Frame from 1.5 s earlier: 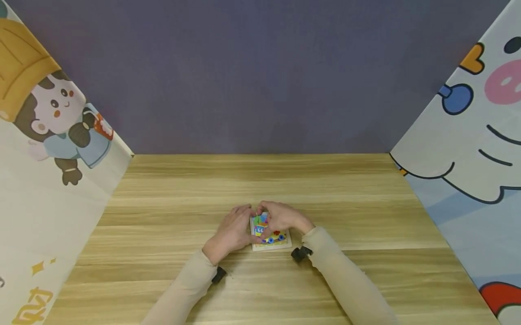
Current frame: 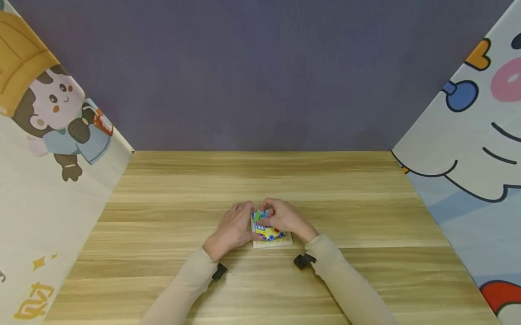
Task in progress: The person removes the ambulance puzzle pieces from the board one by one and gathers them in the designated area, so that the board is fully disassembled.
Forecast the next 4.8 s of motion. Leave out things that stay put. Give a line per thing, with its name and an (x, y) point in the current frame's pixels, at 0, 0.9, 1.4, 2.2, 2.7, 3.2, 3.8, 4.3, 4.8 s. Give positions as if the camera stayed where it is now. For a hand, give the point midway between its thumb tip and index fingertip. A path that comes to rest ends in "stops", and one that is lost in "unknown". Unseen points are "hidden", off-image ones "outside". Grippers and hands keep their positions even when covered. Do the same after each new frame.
green tree corner puzzle piece: (258, 216) (260, 215) (265, 215) (274, 213) (282, 211) (291, 208) (305, 201) (313, 198) (321, 193)
right hand: (261, 220) (264, 215) (269, 212) (279, 210) (287, 208) (297, 204) (312, 198) (320, 194) (328, 190)

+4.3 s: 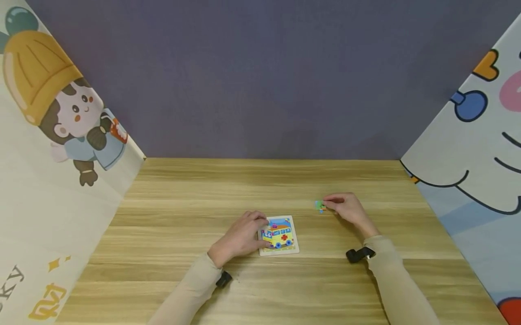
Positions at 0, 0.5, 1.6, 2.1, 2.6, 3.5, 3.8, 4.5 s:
green tree corner puzzle piece: (320, 206) (328, 201) (330, 202) hidden hidden (331, 202) stops
right hand: (327, 202) (335, 198) (337, 197) (327, 200) (309, 210) (276, 227) stops

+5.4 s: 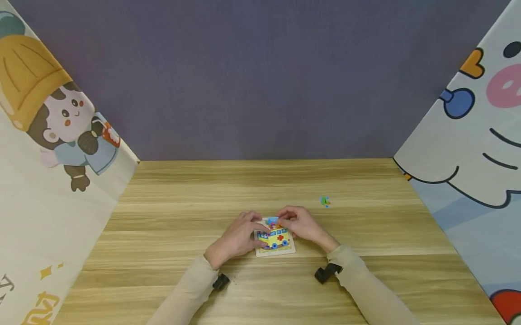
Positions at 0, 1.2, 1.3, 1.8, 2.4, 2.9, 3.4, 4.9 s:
blue puzzle piece with red siren: (274, 222) (310, 207) (312, 207) (324, 201) (336, 196) (339, 200) stops
right hand: (279, 221) (318, 206) (321, 206) (334, 201) (347, 196) stops

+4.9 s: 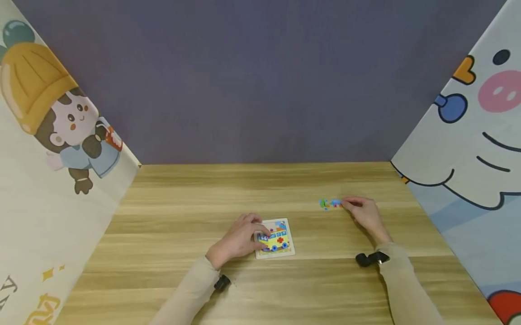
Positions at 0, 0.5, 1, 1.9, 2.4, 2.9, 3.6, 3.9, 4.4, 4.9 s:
right hand: (346, 201) (339, 202) (322, 208) (299, 216) (284, 221) (280, 225) (281, 224) (279, 224) (283, 229) (283, 228)

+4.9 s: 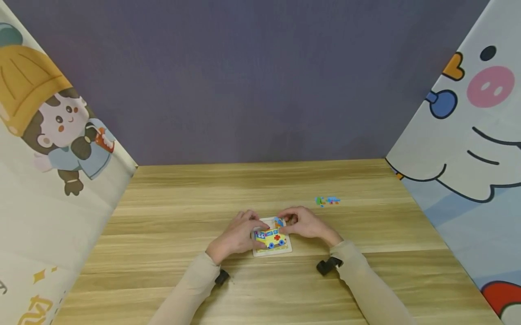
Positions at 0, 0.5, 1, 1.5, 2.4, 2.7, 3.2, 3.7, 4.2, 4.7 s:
blue and orange corner puzzle piece: (280, 223) (289, 220) (305, 215) (320, 208) (344, 201) stops
right hand: (280, 227) (289, 224) (307, 217) (324, 210) (349, 202) (350, 202) (350, 201) (349, 198) (336, 202) (312, 216)

